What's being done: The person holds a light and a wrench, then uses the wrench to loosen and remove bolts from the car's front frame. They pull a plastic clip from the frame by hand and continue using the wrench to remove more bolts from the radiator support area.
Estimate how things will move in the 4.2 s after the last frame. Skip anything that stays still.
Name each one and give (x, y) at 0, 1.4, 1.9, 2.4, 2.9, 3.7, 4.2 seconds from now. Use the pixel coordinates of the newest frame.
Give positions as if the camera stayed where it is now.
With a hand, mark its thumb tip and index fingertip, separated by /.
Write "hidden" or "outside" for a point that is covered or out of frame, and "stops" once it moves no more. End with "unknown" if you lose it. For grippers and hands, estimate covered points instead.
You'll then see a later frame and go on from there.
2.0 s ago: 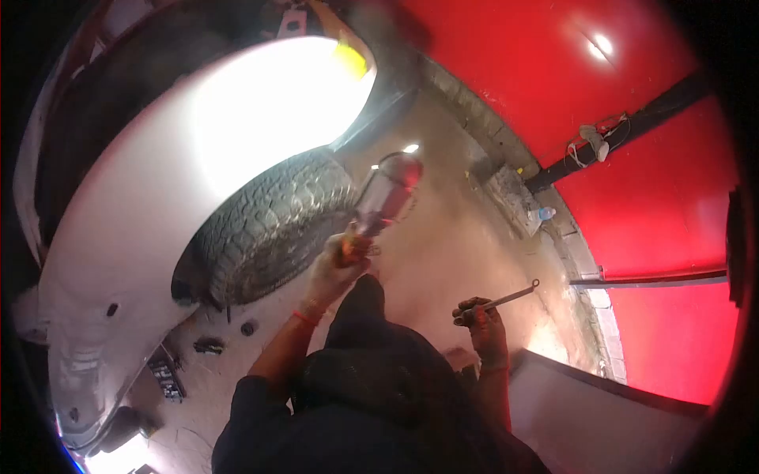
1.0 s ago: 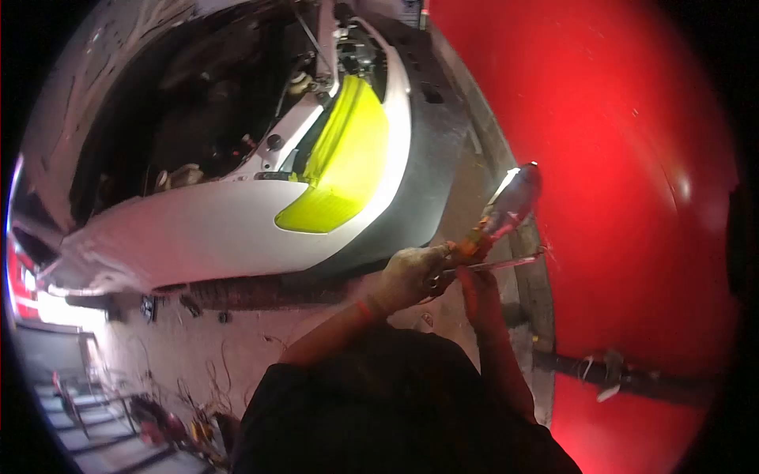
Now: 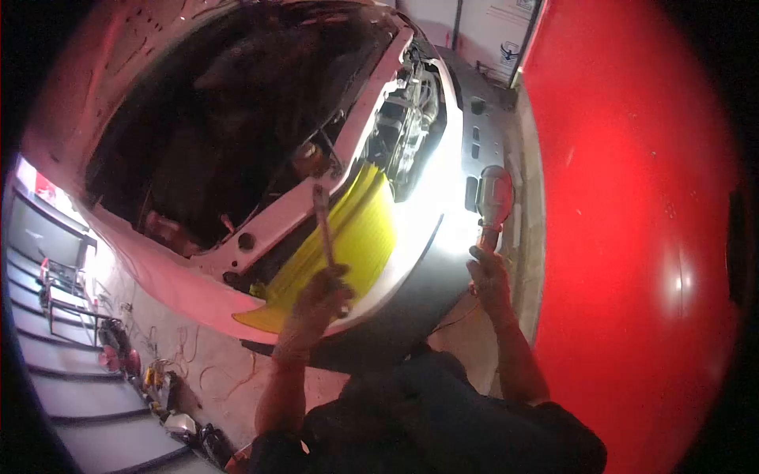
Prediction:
caged work light with orange handle: (493, 211) (478, 199) (481, 195) (481, 188) stops
long metal wrench: (325, 237) (279, 186) (280, 186) (285, 188) (309, 194) (277, 185) (300, 177)
left hand: (341, 282)/(346, 272) (263, 189)/(267, 187) (269, 189)/(264, 201) (279, 196)/(266, 208) (309, 218)/(297, 201) (262, 204)/(260, 202) (288, 212)/(289, 191)
right hand: (469, 264)/(471, 254) (462, 246)/(465, 229) (470, 245)/(471, 219) (341, 160)/(340, 128) (318, 159)/(314, 149) (325, 157)/(311, 143) (320, 151)/(317, 144)

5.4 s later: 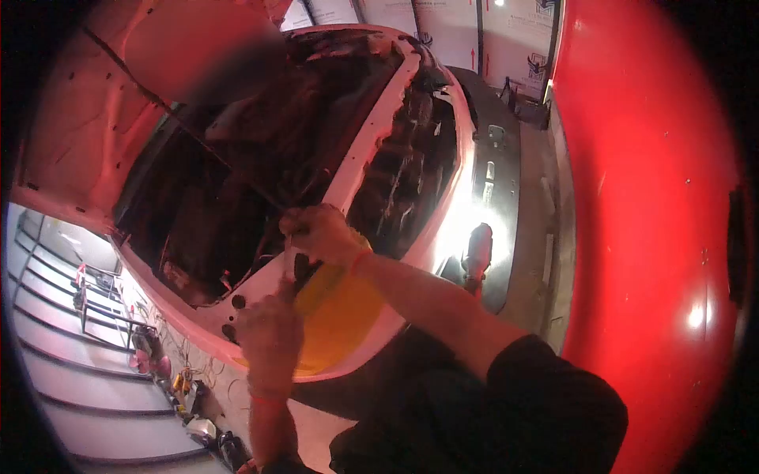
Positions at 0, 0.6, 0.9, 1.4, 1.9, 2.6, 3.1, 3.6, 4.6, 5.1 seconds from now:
long metal wrench: (288, 270) (254, 265) (312, 279) (251, 254) (254, 255) (254, 251) (282, 255) (262, 245) (274, 259) (264, 251)
left hand: (281, 306)/(285, 280) (235, 280)/(237, 272) (329, 311)/(330, 303) (221, 259)/(221, 257) (242, 260)/(233, 256) (231, 255)/(235, 253) (289, 267)/(287, 262) (253, 244)/(253, 241) (273, 271)/(272, 266) (247, 249)/(248, 244)

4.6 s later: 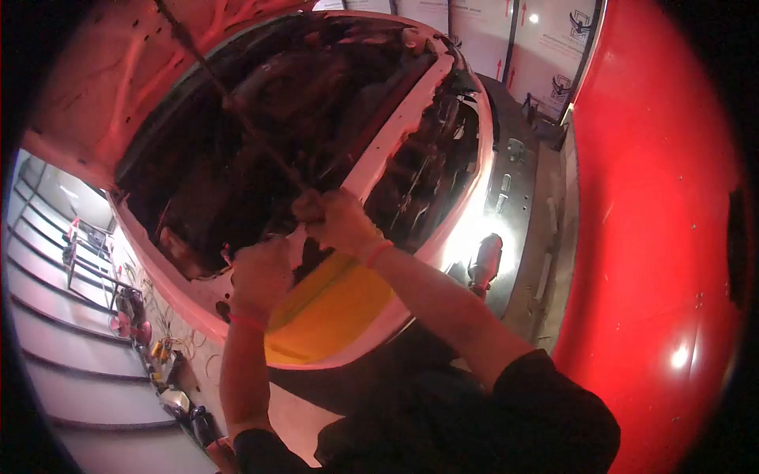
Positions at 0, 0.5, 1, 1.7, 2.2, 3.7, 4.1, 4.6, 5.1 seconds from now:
long metal wrench: (285, 239) (272, 229) (279, 237) (268, 235) (296, 252) (278, 233) (295, 240) (298, 235) (284, 221)
left hand: (282, 252)/(282, 246) (255, 224)/(257, 219) (268, 251)/(264, 244) (253, 239)/(253, 234) (290, 267)/(283, 259) (263, 239)/(262, 235) (300, 254)/(296, 250) (296, 257)/(293, 256) (269, 226)/(263, 230)
right hand: (314, 221)/(309, 209) (308, 222)/(304, 212) (311, 226)/(305, 215) (312, 224)/(305, 216) (312, 226)/(307, 218) (312, 218)/(307, 208) (300, 230)/(297, 216) (310, 224)/(306, 207) (313, 228)/(309, 209)

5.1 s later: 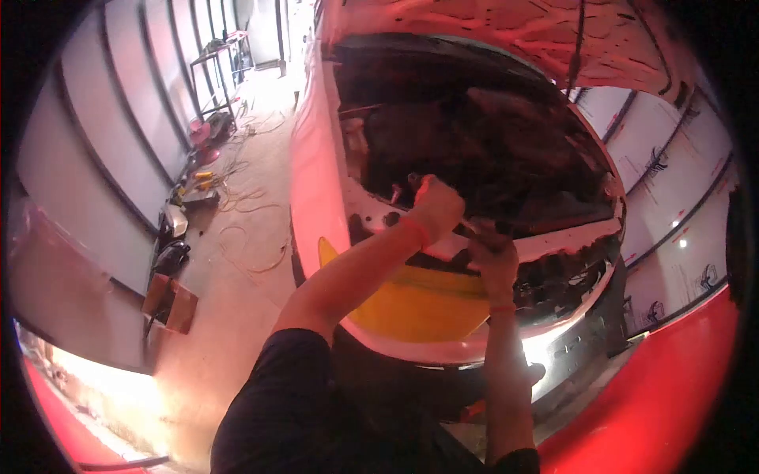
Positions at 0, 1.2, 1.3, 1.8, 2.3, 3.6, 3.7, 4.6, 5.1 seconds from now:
long metal wrench: (460, 220) (459, 244) (462, 233) (456, 222) (463, 244) (458, 229) (459, 230) (463, 251) (446, 211)
left hand: (447, 212)/(439, 208) (454, 248)/(447, 235) (450, 234)/(445, 226) (444, 212)/(445, 210) (460, 250)/(451, 243) (441, 224)/(446, 217) (442, 227)/(448, 219) (447, 256)/(455, 248) (429, 201)/(430, 187)
right hand: (474, 247)/(481, 232) (480, 239)/(478, 231) (481, 240)/(487, 227) (480, 241)/(485, 228) (482, 241)/(492, 236) (493, 239)/(495, 233) (496, 238)/(496, 232) (491, 235)/(493, 227) (481, 236)/(481, 223)

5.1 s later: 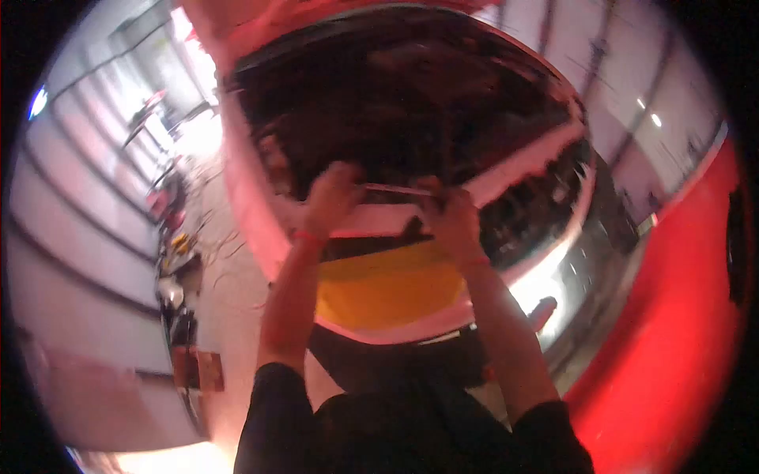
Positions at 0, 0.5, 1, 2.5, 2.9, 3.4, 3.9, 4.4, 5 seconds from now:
long metal wrench: (382, 188) (432, 235) (391, 206) (426, 233) (389, 187) (416, 219) (420, 228) (391, 203) (397, 203)
left hand: (361, 186)/(356, 172) (449, 282)/(447, 272) (369, 195)/(360, 182) (429, 269)/(416, 246) (359, 172)/(341, 157) (433, 250)/(423, 227) (423, 255)/(412, 232) (370, 196)/(354, 179) (370, 198)/(354, 186)
right hand: (423, 199)/(420, 186) (433, 197)/(442, 195) stops

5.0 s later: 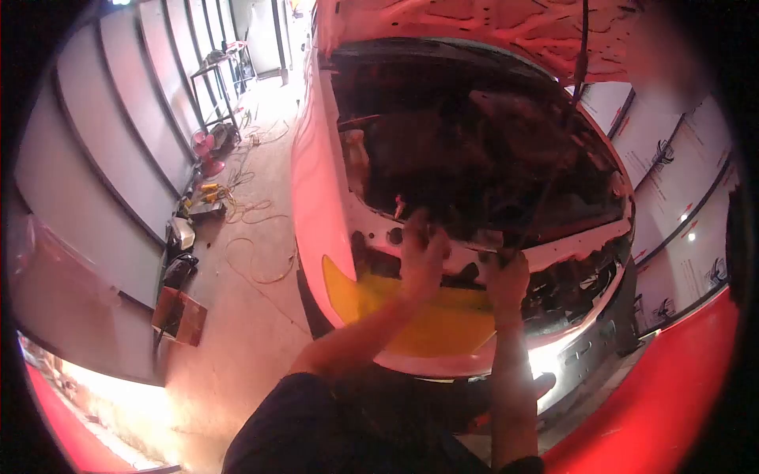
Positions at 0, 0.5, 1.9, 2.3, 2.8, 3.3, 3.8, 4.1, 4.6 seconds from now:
long metal wrench: (465, 245) (467, 230) (467, 259) (468, 230) (476, 257) (485, 288) (484, 279) (470, 235) (476, 259)
left hand: (443, 231)/(429, 213) (448, 204)/(434, 186) (448, 257)/(436, 236) (452, 210)/(438, 189) (477, 257)/(471, 232) (492, 330)/(499, 313) (481, 318)/(481, 296) (453, 216)/(435, 190) (484, 264)/(476, 235)

